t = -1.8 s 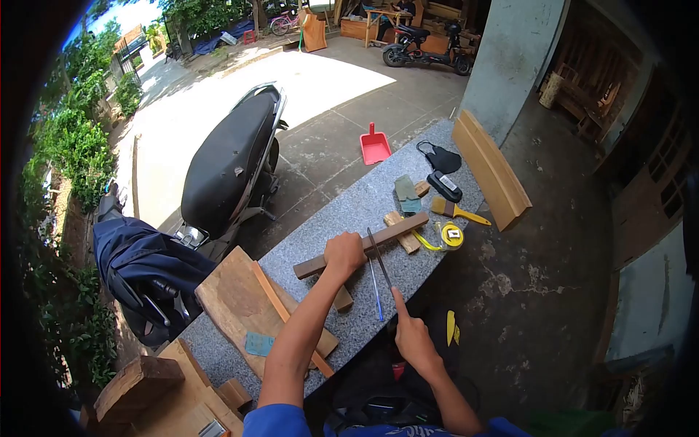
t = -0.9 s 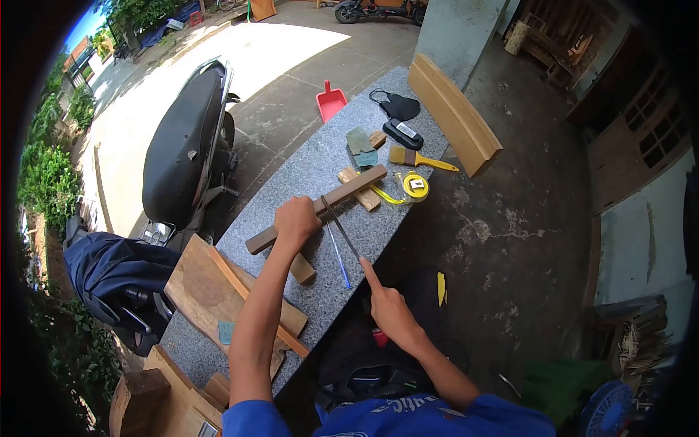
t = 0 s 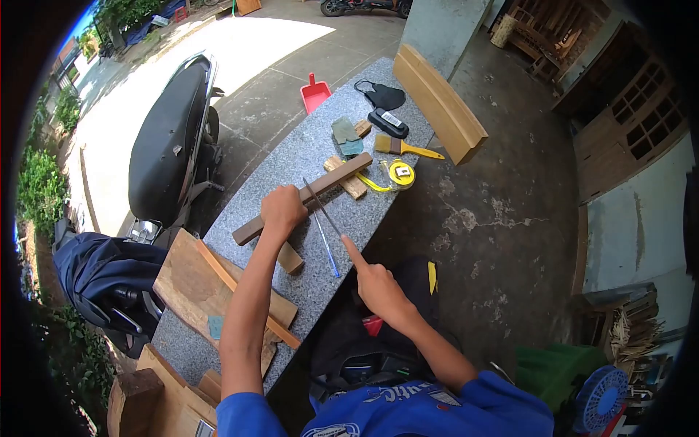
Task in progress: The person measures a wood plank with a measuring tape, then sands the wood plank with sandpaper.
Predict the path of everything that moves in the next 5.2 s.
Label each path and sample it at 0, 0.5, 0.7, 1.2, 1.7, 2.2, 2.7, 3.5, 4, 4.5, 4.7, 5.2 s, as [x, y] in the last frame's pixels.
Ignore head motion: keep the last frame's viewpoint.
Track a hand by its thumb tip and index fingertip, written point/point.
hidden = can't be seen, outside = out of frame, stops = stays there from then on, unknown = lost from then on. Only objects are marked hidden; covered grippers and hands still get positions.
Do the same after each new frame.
steel ruler: [333, 224] [318, 205] [305, 184] [319, 207] [327, 218] [326, 219] [311, 194] [362, 252] [334, 223] [336, 233] [333, 225] [307, 179]
right hand: [364, 278]/[350, 240] [350, 255]/[335, 217] [332, 224]/[318, 189] [354, 260]/[339, 222] [359, 270]/[345, 234] [357, 273]/[344, 234] [341, 241]/[329, 205] [387, 306]/[380, 269] [363, 274]/[354, 237] [367, 288]/[357, 247] [362, 283]/[354, 243] [328, 226]/[320, 186]

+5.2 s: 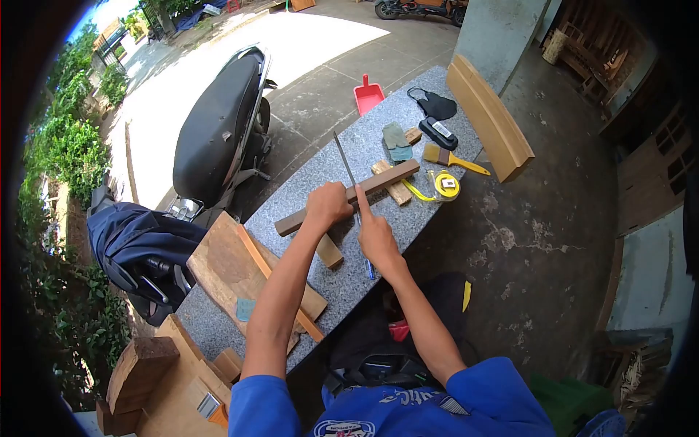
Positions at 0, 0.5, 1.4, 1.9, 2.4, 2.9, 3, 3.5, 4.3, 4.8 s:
steel ruler: [354, 180] [356, 190] [364, 209] [370, 221] [361, 193] [357, 186] [354, 179] [369, 214] [369, 216] [380, 230]
right hand: [369, 228]/[366, 189] [379, 245]/[373, 205] [386, 269]/[380, 230] [389, 275]/[384, 234] [378, 245]/[373, 204] [373, 229]/[366, 190] [371, 222]/[364, 181] [392, 273]/[386, 232] [388, 265]/[381, 227] [399, 285]/[398, 248]

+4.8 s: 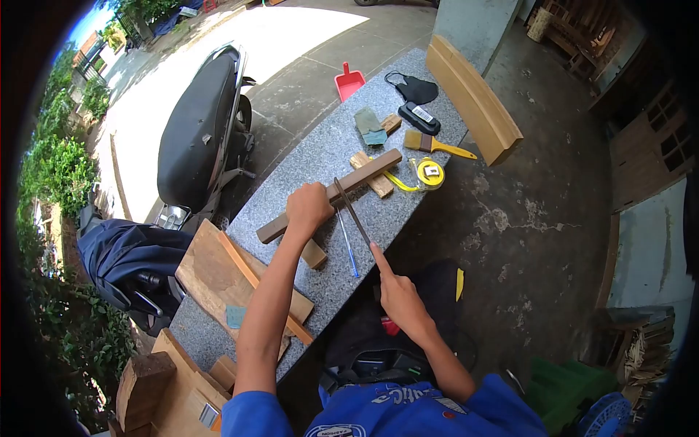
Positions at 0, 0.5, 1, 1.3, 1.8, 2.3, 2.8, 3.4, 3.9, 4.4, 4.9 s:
dark brown wood plank: [331, 193] [330, 195] [331, 194] [329, 192] [331, 193] [331, 194] [332, 197] [330, 193] [330, 193] [328, 188] [290, 127]
steel ruler: [360, 227] [329, 180] [323, 177] [367, 242] [361, 234] [328, 177] [324, 180] [350, 218] [345, 206] [413, 245] [368, 191]
left hand: [322, 205]/[318, 201] [324, 203]/[318, 200] [322, 202]/[320, 200] [321, 201]/[317, 199] [331, 207]/[322, 198] [331, 204]/[321, 198] [332, 203]/[320, 198] [326, 202]/[316, 197] [327, 203]/[317, 200] [330, 202]/[319, 199] [276, 120]/[307, 136]
right hand: [385, 283]/[380, 245] [352, 219]/[342, 180] [350, 220]/[341, 182] [396, 302]/[393, 262] [386, 286]/[382, 249] [351, 220]/[341, 178] [355, 227]/[346, 189] [380, 269]/[366, 227] [379, 264]/[363, 223] [425, 298]/[430, 261] [379, 222]/[388, 202]

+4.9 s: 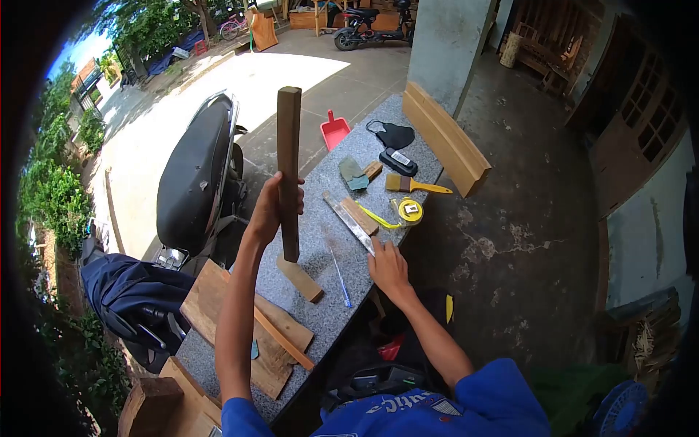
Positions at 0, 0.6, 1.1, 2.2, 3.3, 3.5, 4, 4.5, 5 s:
dark brown wood plank: [288, 177] [269, 196] [280, 203] [289, 223] [272, 232] [274, 233] [267, 228] [279, 224] [283, 214]
steel ruler: [355, 228] [388, 298] stops
yellow-handled paintbrush: [415, 185] [422, 184] [419, 176] [343, 249] [341, 236] [341, 234] [337, 249] [325, 292] [332, 268]
left hand: [277, 171]/[302, 184] [230, 141]/[253, 126] [258, 132]/[279, 134] [282, 160]/[290, 143] [251, 177]/[261, 164] [249, 178]/[261, 165] [241, 172]/[254, 162] [252, 157]/[271, 156] [259, 143]/[282, 143]
right hand: [367, 257]/[374, 239] [451, 184]/[449, 187] [435, 173]/[428, 164] [342, 244]/[334, 240] [325, 232]/[323, 219] [324, 230]/[323, 215] [322, 244]/[318, 230] [313, 297]/[302, 290] [325, 270]/[315, 266]

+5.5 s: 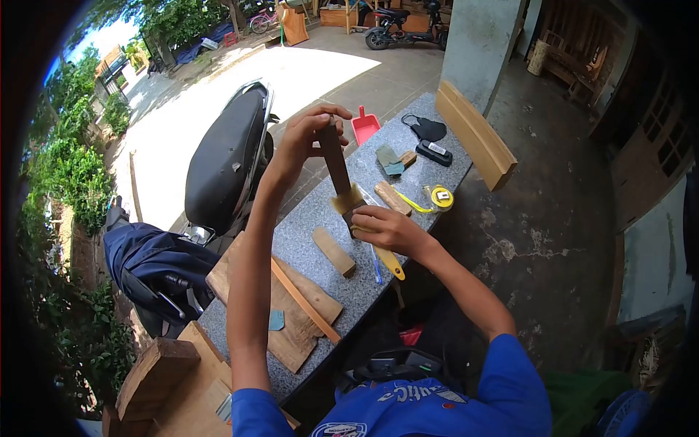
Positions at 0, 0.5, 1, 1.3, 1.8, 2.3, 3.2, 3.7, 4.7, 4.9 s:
dark brown wood plank: [337, 174] [342, 172] [342, 189] [336, 174] [323, 176] [328, 181] [339, 186] [337, 177] [341, 187] [331, 183]
yellow-handled paintbrush: [367, 231] [365, 228] [361, 184] [361, 240] [359, 240] [357, 227] [380, 240] [371, 231] [380, 158] [385, 215]
left hand: [328, 115]/[345, 118] [335, 109]/[351, 115] [332, 107]/[351, 105] [323, 110]/[336, 109] [295, 112]/[307, 113] [303, 117]/[318, 117] [312, 105]/[332, 115] [307, 100]/[324, 108] [315, 106]/[339, 121] [298, 111]/[321, 123]
right hand: [368, 236]/[361, 233] [365, 231]/[358, 228] [356, 183]/[349, 175] [358, 237]/[352, 236] [355, 239]/[348, 236] [355, 228]/[349, 222] [381, 245]/[373, 245] [364, 235]/[361, 230] [359, 146]/[365, 142] [371, 209]/[375, 208]

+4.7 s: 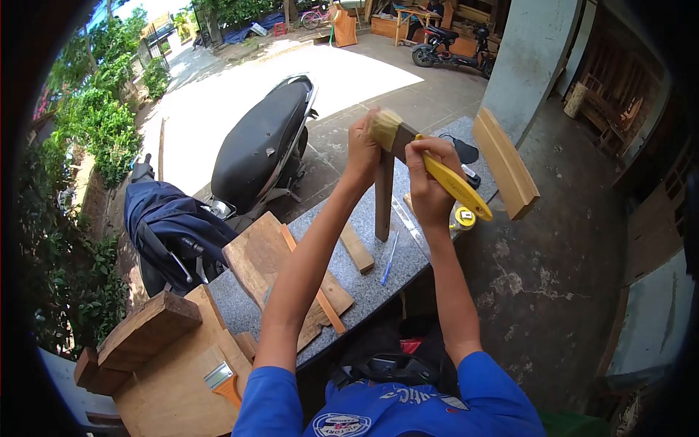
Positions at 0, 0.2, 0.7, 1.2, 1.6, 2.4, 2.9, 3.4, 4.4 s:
dark brown wood plank: [383, 184] [374, 178] [387, 189] [383, 187] [382, 180] [379, 178] [377, 176] [376, 181] [386, 223]
yellow-handled paintbrush: [426, 162] [412, 220] [451, 163] [445, 154] [410, 230] [404, 247] [413, 204] [450, 192] [452, 182]
left hand: [374, 105]/[393, 124] [357, 107]/[375, 122] [392, 117]/[401, 133] [381, 113]/[393, 123] [380, 109]/[388, 122] [369, 104]/[385, 113] [364, 100]/[382, 120] [359, 134]/[383, 154] [391, 230]/[383, 217]
right hand: [409, 148]/[415, 146] [401, 213]/[405, 212] [443, 150]/[447, 148] [435, 139]/[440, 140] [399, 220]/[402, 221] [391, 240]/[396, 242] [401, 193]/[408, 194] [443, 185]/[447, 182] [458, 194]/[460, 185]

